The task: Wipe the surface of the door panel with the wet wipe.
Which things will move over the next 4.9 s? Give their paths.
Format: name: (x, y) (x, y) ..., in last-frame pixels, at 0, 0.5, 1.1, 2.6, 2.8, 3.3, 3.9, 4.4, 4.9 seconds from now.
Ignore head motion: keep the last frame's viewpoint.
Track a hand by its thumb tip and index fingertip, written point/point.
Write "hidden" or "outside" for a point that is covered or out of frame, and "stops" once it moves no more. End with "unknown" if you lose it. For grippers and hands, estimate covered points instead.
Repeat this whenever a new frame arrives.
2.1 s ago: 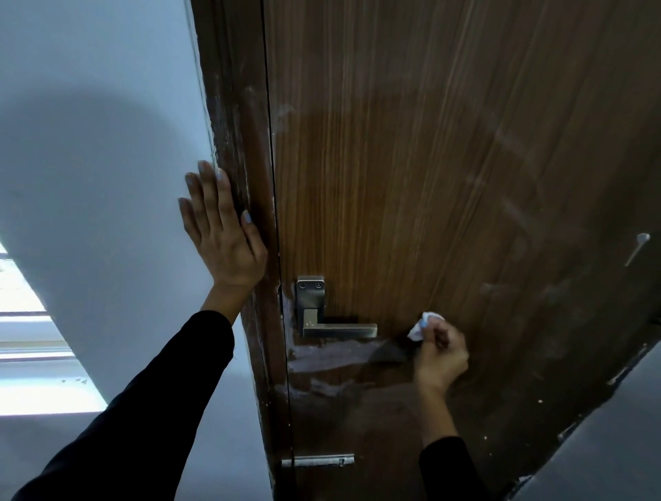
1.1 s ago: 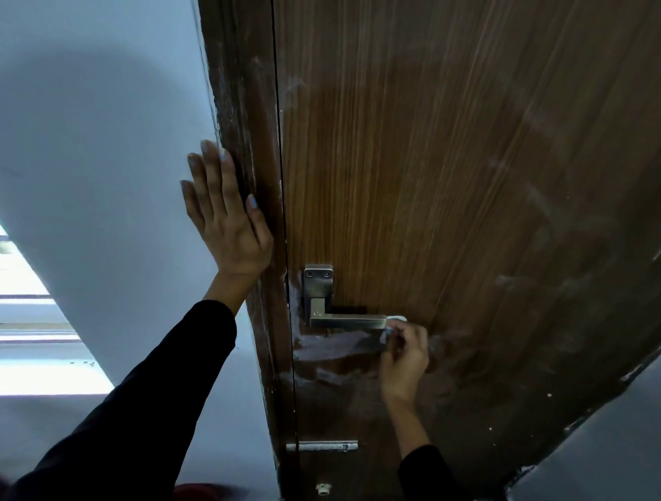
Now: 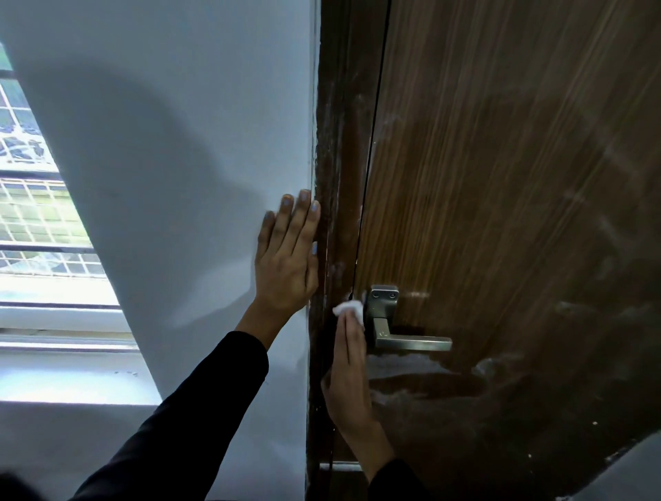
white wet wipe: (350, 311) (358, 301) (371, 154) hidden (435, 368) (433, 375) (441, 362) (462, 352) (468, 373)
left hand: (310, 239)/(308, 196) (311, 242)/(306, 199) (314, 245)/(309, 203) (329, 223)/(306, 186) stops
right hand: (333, 354)/(345, 311) (316, 357)/(352, 303) (345, 216)/(360, 151) (408, 361)/(411, 351) (421, 385)/(422, 366) (440, 381)/(441, 369) (446, 365)/(451, 356) (463, 357)/(468, 348) (471, 380)/(482, 374)

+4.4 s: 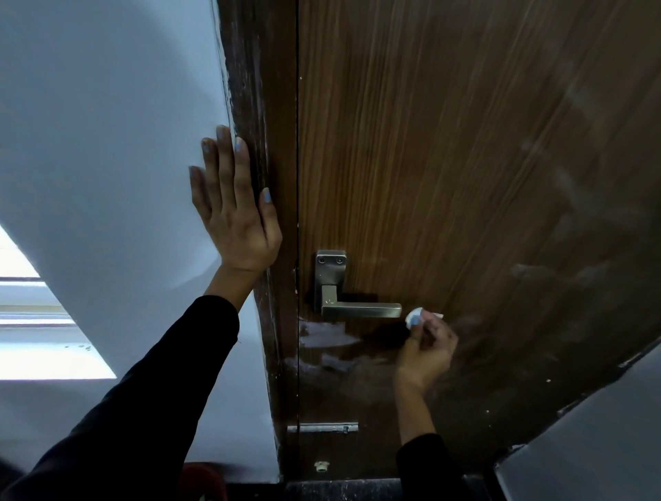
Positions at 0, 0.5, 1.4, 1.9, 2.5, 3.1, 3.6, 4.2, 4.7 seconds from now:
white wet wipe: (418, 318) (425, 339) (336, 352) (347, 337) (296, 322) (320, 355) (346, 362) (334, 353) (340, 360)
left hand: (257, 181)/(226, 138) (258, 182)/(227, 140) (270, 251)/(251, 214) (268, 260)/(251, 220) (256, 276)/(250, 235) (258, 276)/(250, 234) (260, 276)/(251, 235) (259, 280)/(250, 237) (262, 283)/(251, 239)
right hand: (419, 323)/(424, 314) (427, 345)/(439, 339) (340, 360)/(341, 345) (344, 349)/(348, 332) (283, 346)/(288, 321) (313, 369)/(315, 355) (338, 374)/(343, 361) (333, 353)/(341, 349) (340, 361)/(347, 358)

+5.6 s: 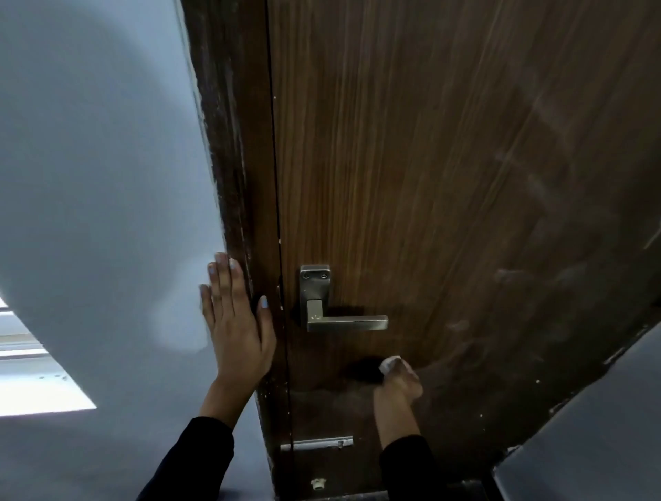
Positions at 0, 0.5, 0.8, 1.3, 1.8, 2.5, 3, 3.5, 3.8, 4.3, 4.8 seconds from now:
white wet wipe: hidden hidden hidden (469, 303) (509, 261) (512, 235) (496, 185) (449, 119) (310, 139) (293, 221) (339, 257)

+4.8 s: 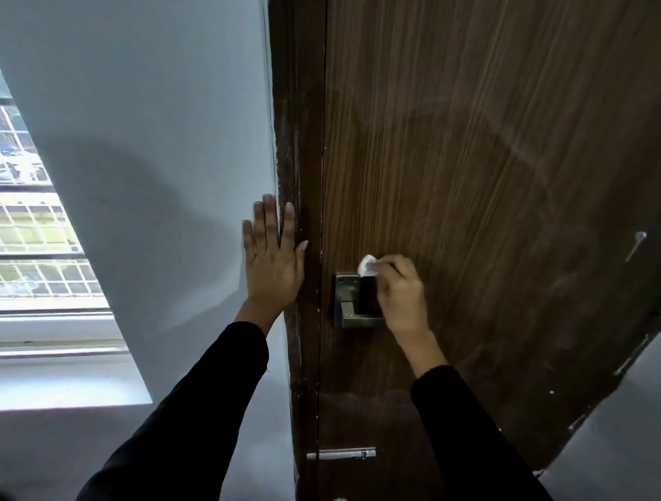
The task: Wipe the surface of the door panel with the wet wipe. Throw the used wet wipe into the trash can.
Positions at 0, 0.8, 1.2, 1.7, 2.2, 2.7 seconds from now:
white wet wipe: (368, 265) (384, 254) (438, 320) (307, 417) outside outside
left hand: (300, 238)/(282, 201) (302, 236)/(282, 200) (302, 237)/(283, 202) (275, 303)/(266, 272) outside outside
right hand: (382, 280)/(374, 267) (393, 268)/(389, 254) (436, 324)/(443, 317) (305, 419)/(307, 410) outside outside

